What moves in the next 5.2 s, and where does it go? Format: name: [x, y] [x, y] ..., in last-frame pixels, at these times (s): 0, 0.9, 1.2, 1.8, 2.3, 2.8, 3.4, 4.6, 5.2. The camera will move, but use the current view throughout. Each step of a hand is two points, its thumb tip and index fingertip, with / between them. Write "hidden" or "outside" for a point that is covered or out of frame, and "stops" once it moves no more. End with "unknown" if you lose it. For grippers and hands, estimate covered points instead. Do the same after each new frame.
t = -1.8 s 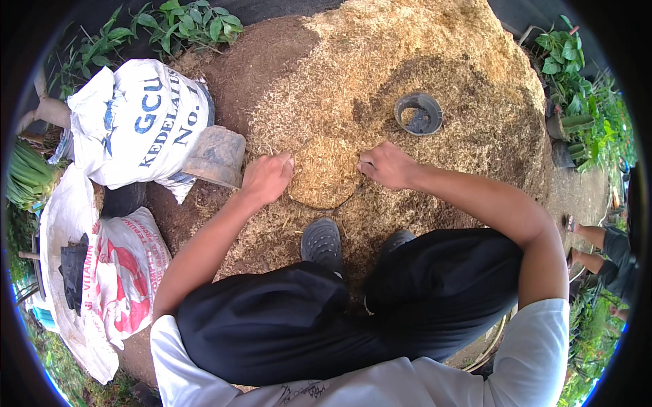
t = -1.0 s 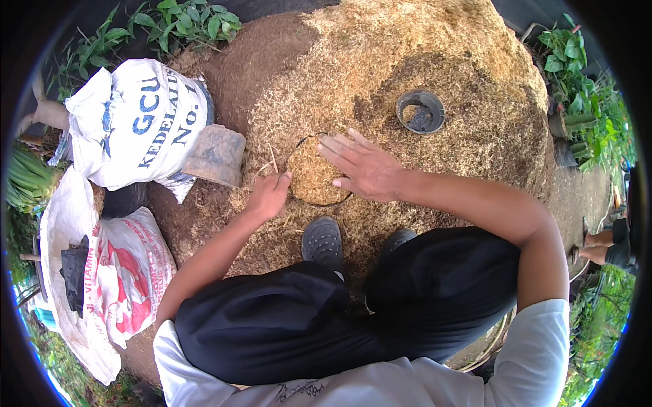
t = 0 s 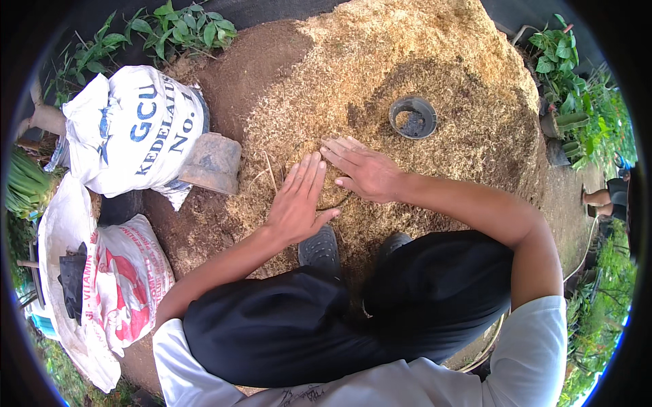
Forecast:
left hand: [339, 212]/[317, 162] [324, 215]/[334, 189] [332, 221]/[335, 188] [334, 230]/[345, 194] [319, 229]/[326, 197] [331, 213]/[315, 157] [331, 213]/[311, 150] [323, 218]/[318, 168] [312, 193]/[299, 158]
right hand: [335, 183]/[323, 149] [345, 184]/[367, 194] [349, 183]/[360, 197] [355, 192]/[363, 205] [353, 192]/[364, 206] [331, 191]/[322, 152] [332, 204]/[327, 152] [335, 219]/[327, 169] [343, 179]/[351, 155]

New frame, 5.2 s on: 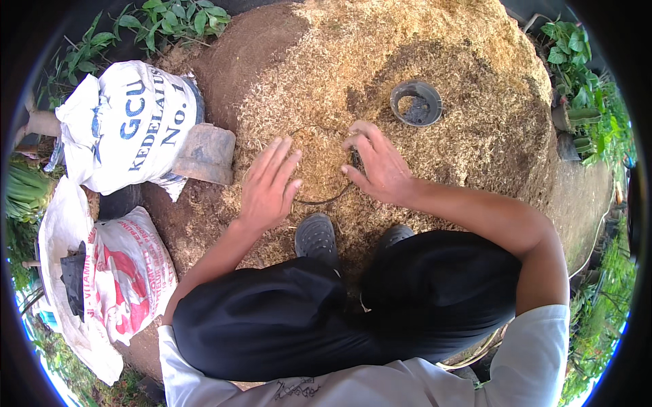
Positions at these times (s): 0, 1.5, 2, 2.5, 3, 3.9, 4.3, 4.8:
black planter bag filled with sawdust: [320, 167] [320, 169] [318, 167] [318, 166] [314, 168] [321, 165] [320, 163] [207, 211]
left hand: [305, 185]/[291, 148] [343, 215]/[327, 154] [321, 217]/[332, 184] [323, 217]/[326, 180] [301, 213]/[300, 167] [283, 167]/[275, 169] [280, 163]/[278, 171] [178, 240]/[188, 242]
right hand: [337, 170]/[347, 143] [353, 173]/[370, 187] [348, 184]/[362, 204] [353, 182]/[366, 192] [331, 213]/[317, 160] [352, 170]/[372, 181] [357, 167]/[370, 182] [226, 185]/[244, 193]

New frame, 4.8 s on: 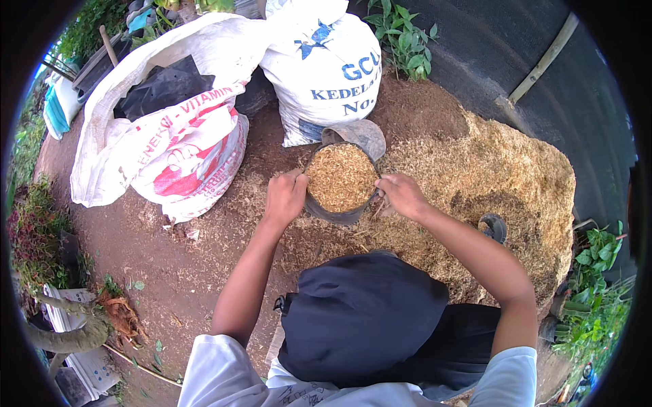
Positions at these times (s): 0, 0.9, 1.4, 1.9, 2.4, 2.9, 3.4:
black planter bag filled with sawdust: [341, 180] [294, 163] [304, 164] [310, 163] [319, 164] stops
left hand: [302, 175]/[300, 184] [268, 173]/[274, 184] [283, 168]/[287, 178] [285, 172]/[292, 181] [313, 186]/[312, 184] [353, 213]/[354, 205] [381, 215]/[381, 210]
right hand: [379, 179]/[380, 196] [318, 145]/[324, 152] [332, 155]/[340, 156] [337, 151]/[340, 159] [354, 164]/[348, 159] [389, 201]/[383, 192] [534, 221]/[534, 200]

